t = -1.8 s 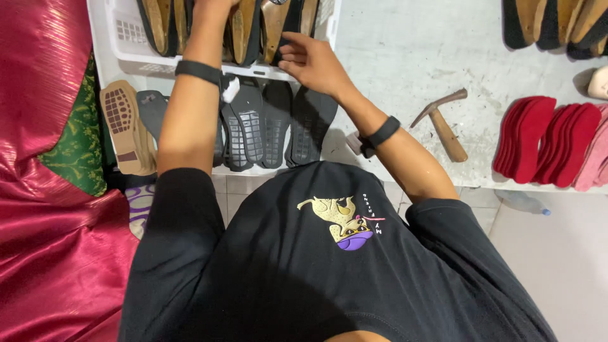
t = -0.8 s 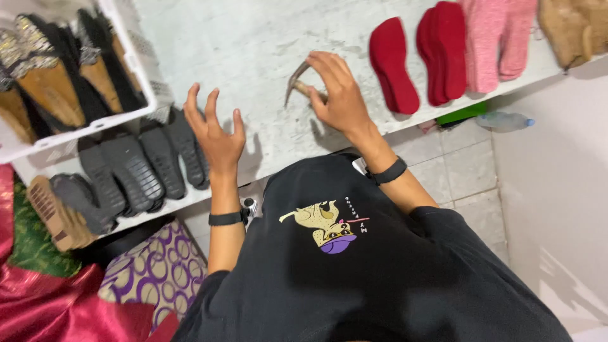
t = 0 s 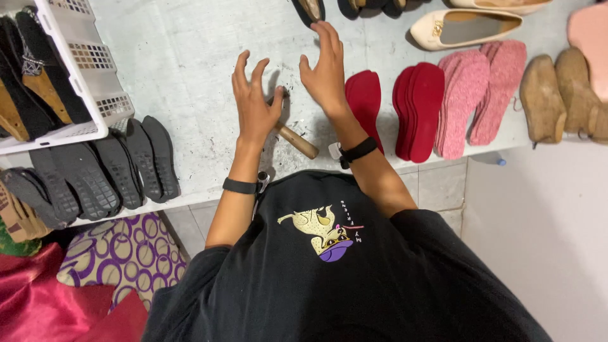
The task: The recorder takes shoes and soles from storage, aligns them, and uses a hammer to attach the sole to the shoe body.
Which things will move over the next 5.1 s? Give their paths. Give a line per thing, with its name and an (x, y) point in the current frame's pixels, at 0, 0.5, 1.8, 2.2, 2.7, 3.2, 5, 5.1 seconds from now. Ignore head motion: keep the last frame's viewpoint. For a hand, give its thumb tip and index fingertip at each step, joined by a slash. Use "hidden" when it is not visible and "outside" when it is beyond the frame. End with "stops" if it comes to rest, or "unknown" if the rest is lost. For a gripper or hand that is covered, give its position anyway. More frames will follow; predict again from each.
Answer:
black shoe body on wooden last: (309, 10) (303, 15) (208, 150) (230, 166) (251, 147) (262, 152) (234, 176) (234, 176)
black rubber sole with red logo: (161, 157) (161, 157) (161, 157) (161, 157) (161, 157) (161, 157) (177, 207) (175, 207)
left hand: (278, 88)/(266, 61) (287, 67)/(274, 38) (180, 166)/(196, 151) (203, 173)/(202, 156) (239, 148)/(237, 134) (253, 144)/(239, 124) (158, 217)/(138, 213) (157, 218)/(135, 214)
right hand: (304, 57)/(311, 27) (297, 27)/outside (184, 222)/(197, 175) (208, 219)/(212, 191) (250, 215)/(244, 174) (268, 203)/(255, 179) (174, 195)/(175, 191) (173, 194)/(174, 192)

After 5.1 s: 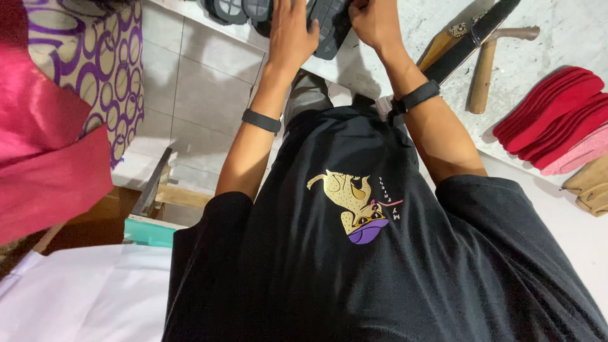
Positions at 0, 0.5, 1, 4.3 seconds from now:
black rubber sole with red logo: (333, 23) (301, 22) (379, 64) (525, 130)
left hand: (316, 19)/outside (307, 32)/outside (356, 37)/(361, 16) unknown
right hand: (353, 4)/(358, 4) (306, 17)/(317, 13) (377, 63)/(380, 50) (456, 152)/(521, 122)

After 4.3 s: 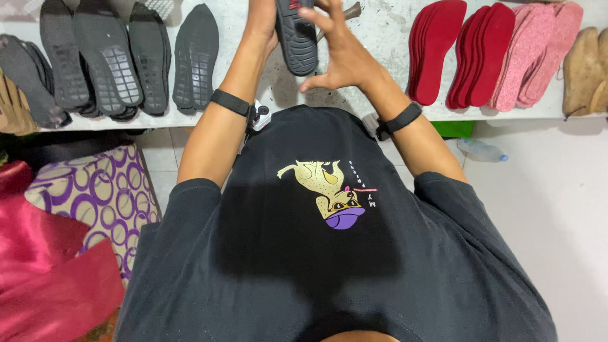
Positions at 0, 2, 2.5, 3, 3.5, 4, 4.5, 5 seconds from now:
wooden-handled hammer: (352, 11) (303, 129) (300, 130) (314, 129) (327, 129) (318, 128) (321, 108) (344, 85)
black shoe body on wooden last: hidden (278, 66) (275, 57) (271, 47) (270, 57) (276, 63) (278, 64) (271, 62)
black rubber sole with red logo: (297, 21) (292, 58) (287, 50) (282, 40) (283, 48) (291, 54) (292, 54) (286, 52)
right hand: (302, 90)/(304, 21) (305, 138)/(318, 136) (310, 146)/(319, 142) (321, 143)/(333, 142) (327, 139)/(336, 136) (315, 132)/(330, 133) (322, 119)/(338, 122) (350, 109)/(357, 108)

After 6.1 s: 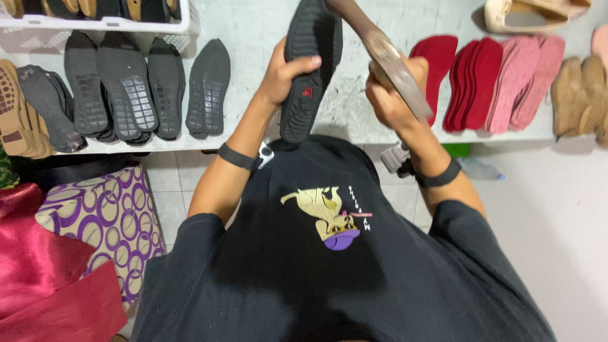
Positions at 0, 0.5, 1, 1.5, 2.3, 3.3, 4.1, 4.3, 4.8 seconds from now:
wooden-handled hammer: (385, 57) (356, 59) (335, 78) (343, 85) (349, 57) (345, 65) (348, 95) (339, 103) (333, 129)
black shoe body on wooden last: (306, 74) (307, 73) (308, 75) (302, 75) (298, 74) (291, 66) (291, 68) (293, 68) (295, 73)
black rubber sole with red logo: (312, 72) (314, 71) (314, 73) (309, 73) (305, 72) (297, 65) (297, 66) (299, 66) (301, 70)
left hand: (315, 60)/(321, 41) (320, 65)/(323, 41) (313, 64)/(317, 48) (311, 63)/(314, 42) (308, 64)/(316, 47) (302, 55)/(307, 41) (302, 47)/(304, 40) (305, 50)/(301, 36) (306, 52)/(305, 35)
right hand: (372, 80)/(372, 72) (358, 80)/(359, 73) (347, 99)/(355, 97) (350, 101)/(353, 97) (356, 86)/(359, 79) (353, 92)/(356, 86) (359, 116)/(362, 110) (349, 127)/(361, 126) (332, 133)/(349, 133)

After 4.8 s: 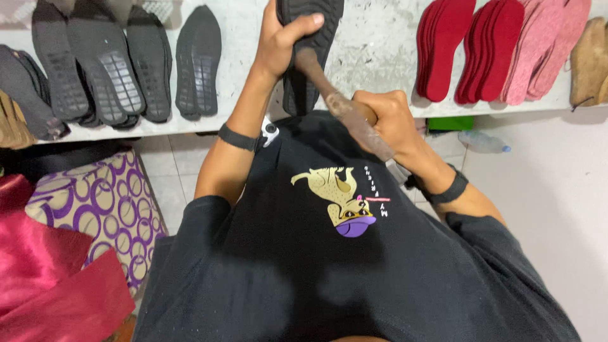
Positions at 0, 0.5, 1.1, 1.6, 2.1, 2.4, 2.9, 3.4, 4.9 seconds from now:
wooden-handled hammer: (346, 108) (333, 101) (331, 131) (336, 107) (357, 102) (366, 67) (404, 35) (369, 41) (375, 25)
black shoe body on wooden last: (301, 46) (299, 32) (295, 25) (293, 25) (294, 47) (294, 53) (298, 61) (303, 63) (290, 61)
black rubber sole with red logo: (308, 42) (306, 29) (301, 22) (299, 22) (301, 44) (300, 51) (304, 59) (308, 61) (297, 61)
left hand: (314, 19)/outside (305, 4)/(306, 0) outside outside (306, 15)/(310, 3) (301, 29)/(311, 22) (310, 44)/(318, 26) (320, 47)/(324, 23) (306, 51)/(311, 27)
right hand: (344, 112)/(363, 112) (342, 122)/(355, 118) (339, 132)/(353, 127) (345, 124)/(360, 123) (360, 113)/(368, 108) (372, 93)/(375, 86) (378, 70)/(381, 61) (366, 74)/(367, 67) (359, 57)/(368, 51)

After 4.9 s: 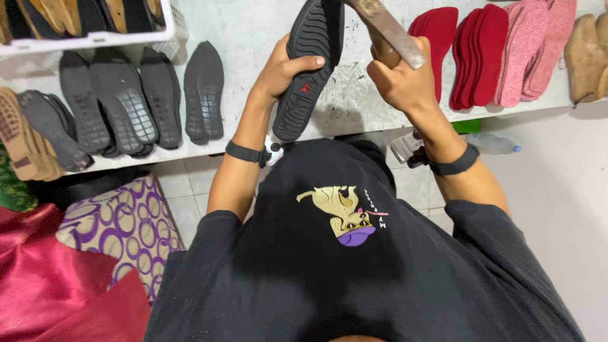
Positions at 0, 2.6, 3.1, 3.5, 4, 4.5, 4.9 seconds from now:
wooden-handled hammer: (385, 27) (359, 111) (348, 141) (346, 144) (368, 128) (370, 113) (386, 77)
black rubber sole with red logo: (310, 69) hidden hidden hidden (315, 57) (309, 65) (312, 72)
right hand: (371, 59)/(380, 52) (366, 125)/(383, 121) (371, 143)/(377, 138) (377, 147)/(379, 140) (376, 136)/(387, 129) (380, 121)/(395, 118) (395, 102)/(400, 96)

